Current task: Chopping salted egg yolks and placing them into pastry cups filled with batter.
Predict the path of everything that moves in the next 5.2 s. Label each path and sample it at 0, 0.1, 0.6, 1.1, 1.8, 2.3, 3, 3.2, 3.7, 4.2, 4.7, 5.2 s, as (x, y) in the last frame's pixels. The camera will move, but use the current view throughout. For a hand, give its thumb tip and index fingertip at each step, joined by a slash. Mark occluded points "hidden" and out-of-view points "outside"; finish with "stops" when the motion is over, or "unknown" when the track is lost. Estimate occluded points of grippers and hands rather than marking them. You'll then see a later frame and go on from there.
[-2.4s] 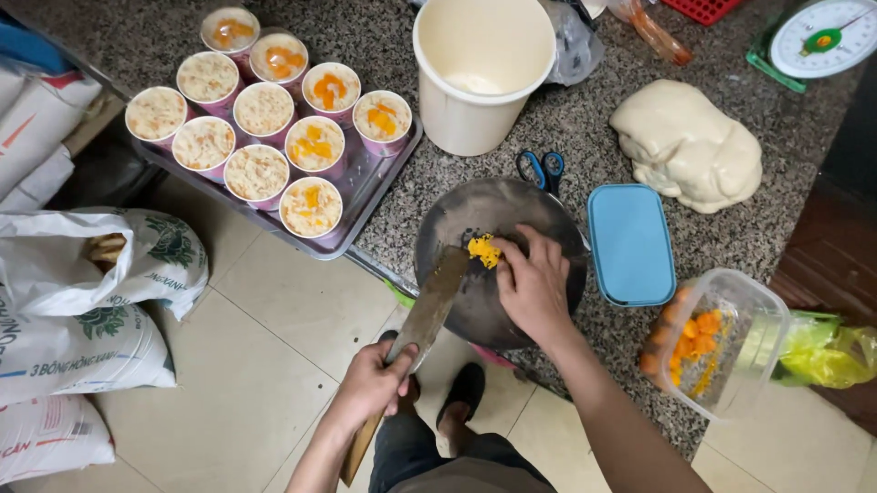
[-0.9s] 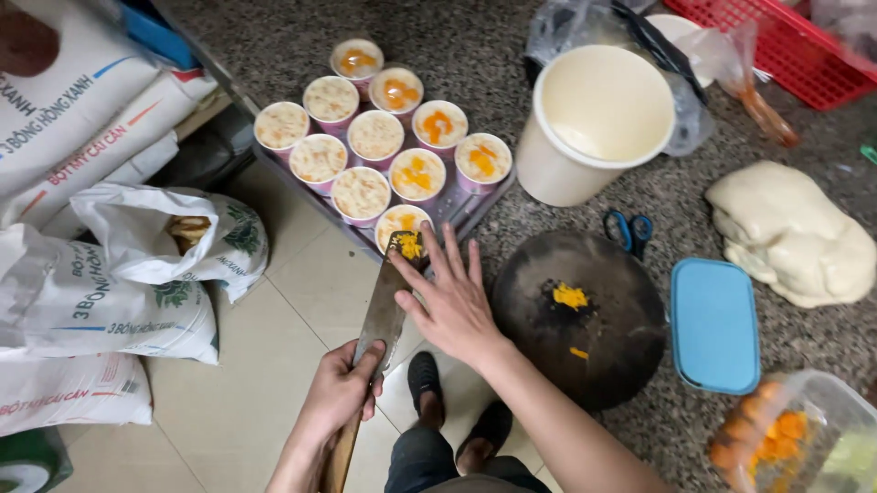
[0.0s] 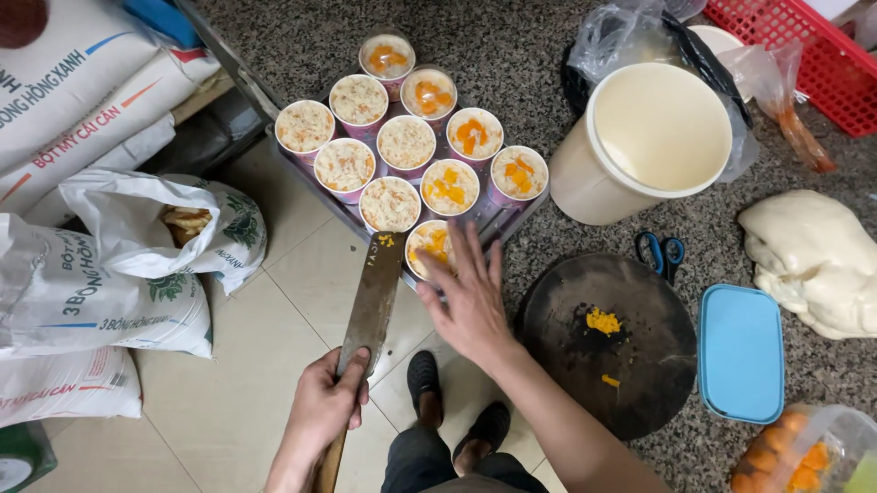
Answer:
cleaver with wooden handle: (367, 329) (366, 328) (388, 324) (357, 318) (489, 359) (526, 371) (446, 324) (379, 295) (348, 276) (353, 271) (332, 269) (475, 318)
chopped salted egg yolk bits: (603, 322) (603, 322) (603, 322) (603, 322) (603, 322) (609, 326) (492, 250) (411, 212) (374, 191) (383, 204) stops
left hand: (363, 355)/(371, 377) (361, 356)/(368, 380) (379, 353)/(376, 376) (353, 349)/(358, 377) (474, 378)/(473, 401) (519, 388)/(522, 401) (440, 346)/(444, 367) (377, 315)/(382, 338) (348, 292)/(357, 309) (349, 291)/(354, 316) (320, 291)/(314, 310) (462, 331)/(455, 349)
right hand: (418, 287)/(415, 250) (430, 278)/(433, 240) (409, 289)/(411, 238) (440, 254)/(441, 248) (602, 341)/(607, 306) (578, 356)/(595, 322) (504, 283)/(510, 243) (403, 263)/(395, 220) (387, 239)/(400, 202) (381, 237)/(385, 194) (425, 214)/(425, 193) (620, 282)/(615, 266)

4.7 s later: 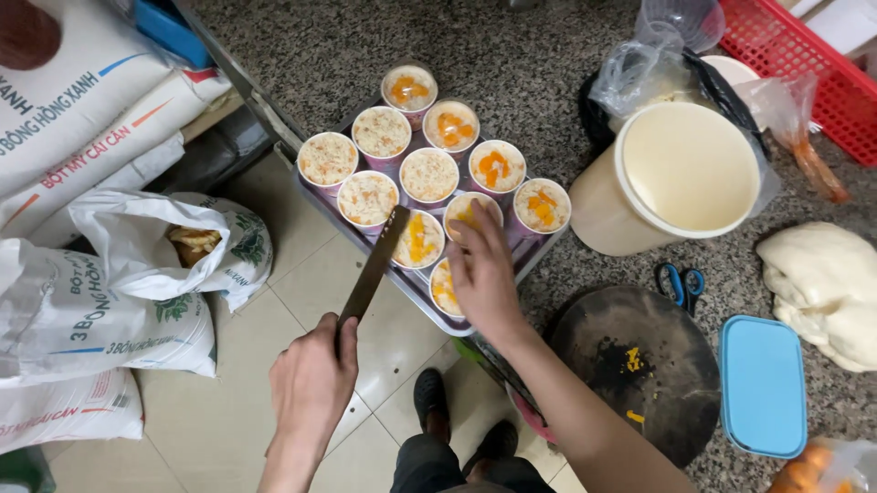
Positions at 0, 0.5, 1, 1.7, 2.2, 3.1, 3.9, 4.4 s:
cleaver with wooden handle: (358, 301) (499, 352) (542, 368) (545, 433) (531, 433) (351, 317) (345, 278) (358, 267)
left hand: (346, 324)/(339, 342) (487, 366)/(478, 382) (535, 376)/(519, 391) (534, 449)/(521, 465) (516, 451)/(507, 472) (345, 342)/(348, 363) (326, 312)/(319, 318) (340, 309)/(329, 306)
right hand: (451, 247)/(451, 226) (644, 319)/(639, 302) (607, 449)/(638, 420) (581, 434)/(628, 407) (607, 409)/(640, 389) (364, 273)/(376, 223) (420, 236)/(441, 250) (489, 267)/(499, 238)

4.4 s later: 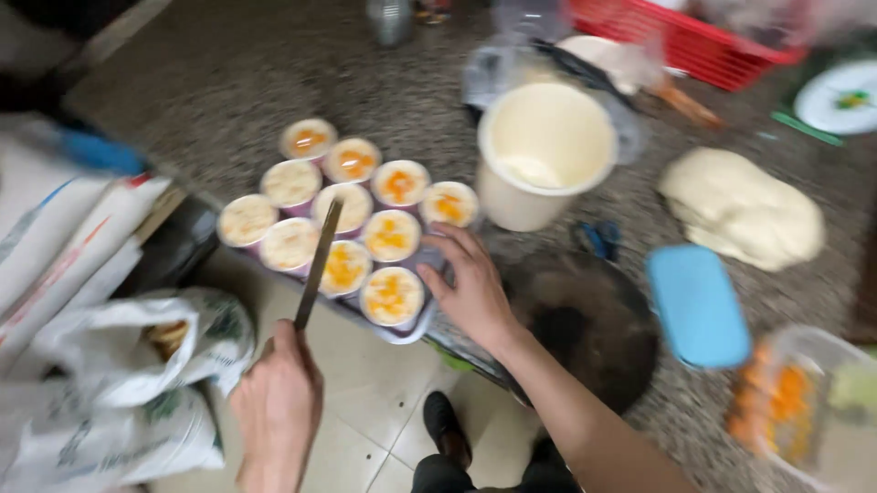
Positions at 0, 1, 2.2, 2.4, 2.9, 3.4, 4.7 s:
cleaver with wooden handle: (307, 301) (633, 369) (534, 354) (516, 361) (497, 354) (500, 350) (529, 371)
round salted egg yolk: hidden hidden (617, 320) (583, 314) (565, 334) (566, 338) (558, 329)
left hand: (297, 344)/(288, 344) (616, 413)/(594, 417) (523, 397)/(510, 399) (505, 402)/(495, 407) (482, 393)/(474, 397) (491, 392)/(486, 386) (502, 411)/(505, 400)
right hand: (424, 270)/(426, 241) (753, 368)/(747, 350) (614, 325)/(614, 312) (583, 324)/(583, 299) (576, 354)/(564, 307) (556, 352)/(565, 320) (565, 346)/(567, 335)

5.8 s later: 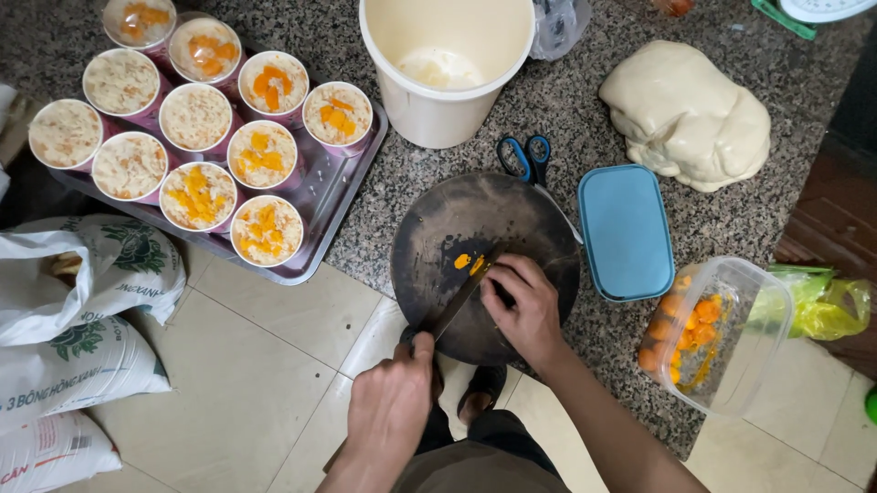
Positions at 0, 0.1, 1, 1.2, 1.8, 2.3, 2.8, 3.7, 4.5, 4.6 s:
cleaver with wooden handle: (441, 320) (447, 310) (441, 323) (452, 309) (442, 321) (454, 306) (417, 331) (394, 354) (407, 383) (416, 387)
round salted egg yolk: (481, 266) (481, 265) (483, 269) (483, 268) (484, 270) (482, 271) (501, 274) (500, 282) stops
salted egg yolk slices: (462, 260) (462, 260) (462, 260) (462, 260) (462, 260) (462, 260) (462, 260) (456, 309) (442, 323) (447, 326)
left hand: (411, 365)/(411, 350) (415, 357)/(418, 340) (410, 365)/(412, 352) (423, 349)/(425, 334) (408, 365)/(411, 356) (424, 347)/(429, 331) (393, 372)/(385, 371) (383, 387)/(390, 400) (399, 416)/(410, 418) (412, 419)/(421, 425)
right hand: (486, 284)/(489, 271) (485, 284)/(487, 272) (489, 287)/(492, 273) (489, 288)/(490, 274) (489, 288)/(494, 274) (488, 290)/(490, 274) (492, 285)/(504, 259) (467, 322)/(471, 305) (460, 340)/(463, 312) (459, 343)/(458, 310)

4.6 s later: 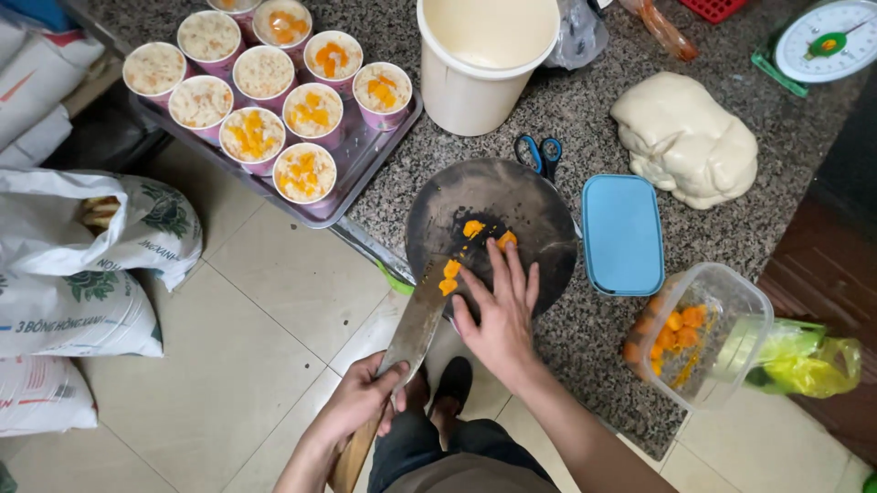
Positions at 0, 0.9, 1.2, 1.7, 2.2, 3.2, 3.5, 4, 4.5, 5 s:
cleaver with wooden handle: (411, 340) (269, 224) (259, 160) (230, 147) (339, 204) (423, 295) (416, 291) (272, 182) (234, 155) (201, 117)
salted egg yolk slices: (449, 277) (274, 135) (268, 75) (262, 58) stops
left hand: (403, 368)/(411, 377) (270, 246)/(282, 255) (258, 169)/(275, 178) (228, 164)/(248, 190) (324, 223)/(333, 246) (411, 312)/(417, 321) (402, 304)/(406, 322) (264, 200)/(278, 217) (228, 170)/(240, 192) (194, 142)/(211, 168)
right hand: (457, 299)/(460, 269) (289, 171)/(288, 119) (250, 130)/(258, 93) (278, 115)/(290, 87) (446, 174)/(444, 154) (448, 266)/(485, 239) (448, 251)/(488, 225) (288, 135)/(295, 82) (259, 114)/(270, 78) (290, 75)/(290, 78)

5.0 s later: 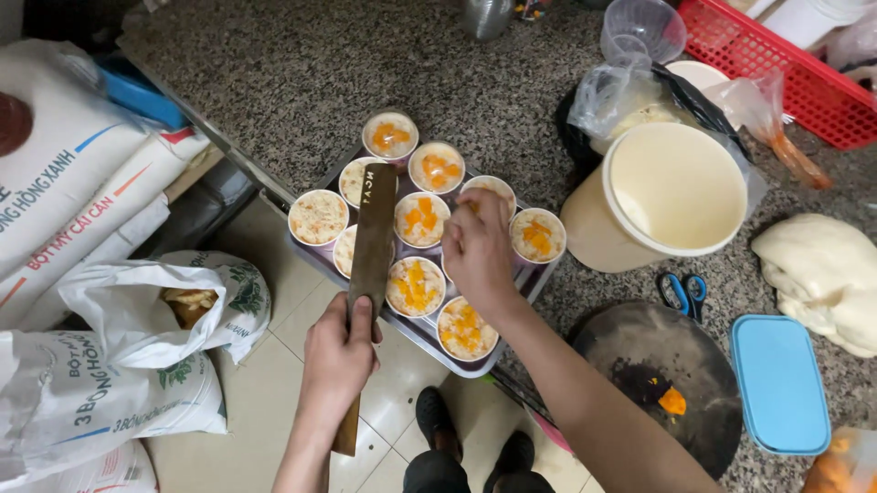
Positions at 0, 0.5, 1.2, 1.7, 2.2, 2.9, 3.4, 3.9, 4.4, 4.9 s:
cleaver with wooden handle: (369, 274) (416, 322) (597, 425) (603, 430) (595, 430) (605, 447) (599, 444) (596, 438) (589, 442) (599, 441)
round salted egg yolk: (671, 401) (660, 396) (646, 389) (647, 391) (646, 392) (640, 390) stops
left hand: (362, 301)/(374, 326) (417, 362)/(419, 381) (587, 469)/(578, 466) (589, 467)/(580, 469) (576, 484)/(570, 457) (581, 483)/(580, 474) (582, 486)/(575, 479) (574, 480)/(577, 476) (575, 485)/(563, 478) (571, 479)/(573, 475)
right hand: (454, 229)/(456, 234) (501, 259)/(498, 228) (644, 403)/(658, 377) (653, 404)/(654, 385) (653, 403)/(657, 391) (644, 406)/(654, 394) stops

